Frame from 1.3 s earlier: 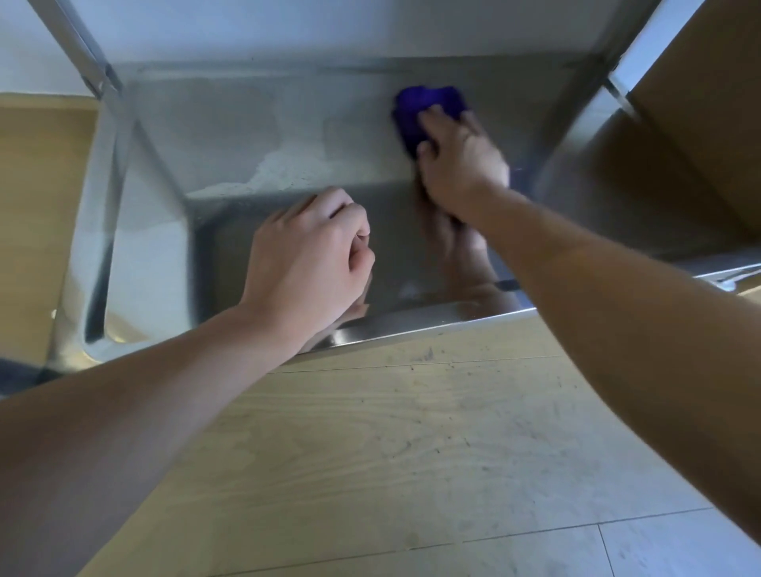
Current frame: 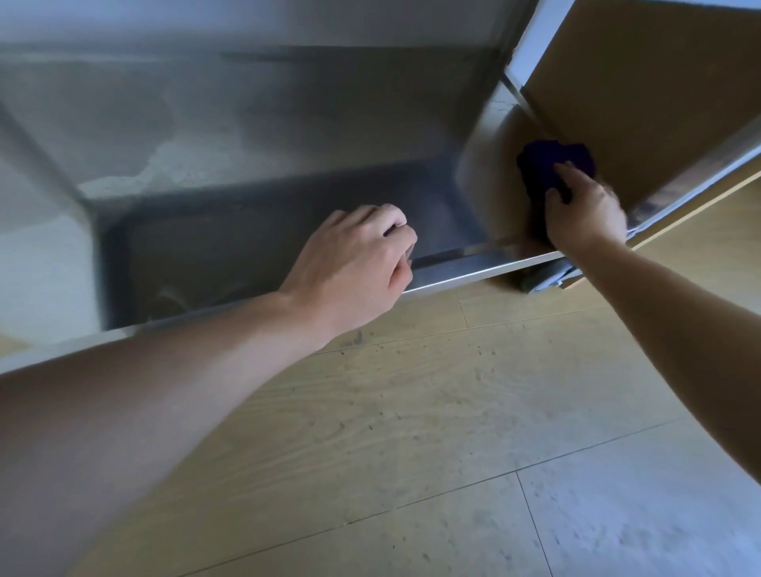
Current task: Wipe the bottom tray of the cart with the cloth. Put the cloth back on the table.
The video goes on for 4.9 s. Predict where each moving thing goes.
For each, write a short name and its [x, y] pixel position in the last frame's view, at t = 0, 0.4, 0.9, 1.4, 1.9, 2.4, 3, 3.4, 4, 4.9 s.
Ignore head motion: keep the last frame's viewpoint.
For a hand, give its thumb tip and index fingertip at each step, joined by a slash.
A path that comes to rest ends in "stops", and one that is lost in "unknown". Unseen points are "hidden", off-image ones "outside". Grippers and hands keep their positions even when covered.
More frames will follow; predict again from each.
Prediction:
purple cloth: [555, 170] [477, 166] [482, 161] [548, 141] [445, 184] [355, 177] [268, 223] [331, 273] hidden hidden
left hand: [392, 250]/[396, 261] [385, 253]/[395, 263] [387, 254]/[397, 258] [388, 253]/[398, 253] [385, 259]/[394, 259] [267, 286]/[281, 269] [197, 326]/[211, 344] [140, 478]/[178, 513] unknown
right hand: [552, 188]/[557, 160] [494, 196]/[486, 162] [489, 192]/[489, 158] [542, 159]/[554, 136] [460, 219]/[450, 183] [357, 211]/[355, 176] [287, 260]/[329, 214] [378, 349]/[420, 290] unknown

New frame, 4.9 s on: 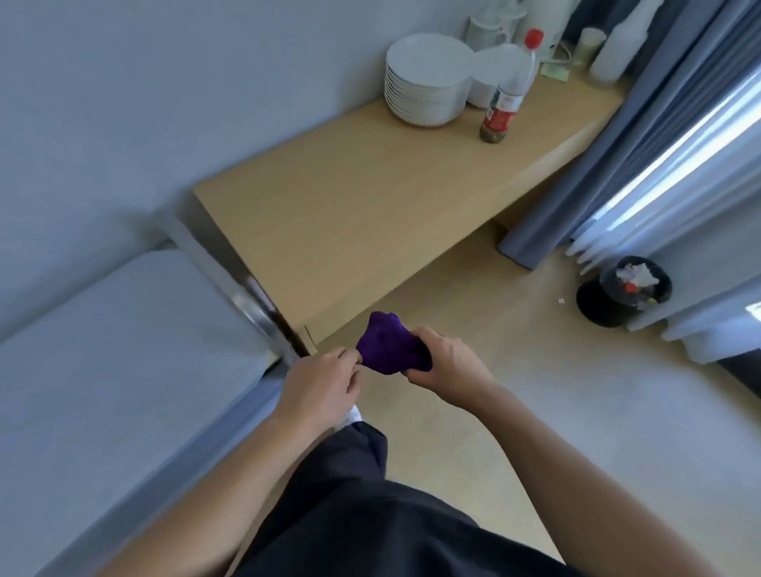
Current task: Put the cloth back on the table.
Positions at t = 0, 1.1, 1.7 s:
purple cloth: [391, 345] [321, 238] [322, 230]
left hand: [355, 369]/[356, 365] [320, 266]/[315, 247] [318, 273]/[315, 249]
right hand: [408, 370]/[410, 348] [353, 248]/[343, 231] [353, 236]/[340, 227]

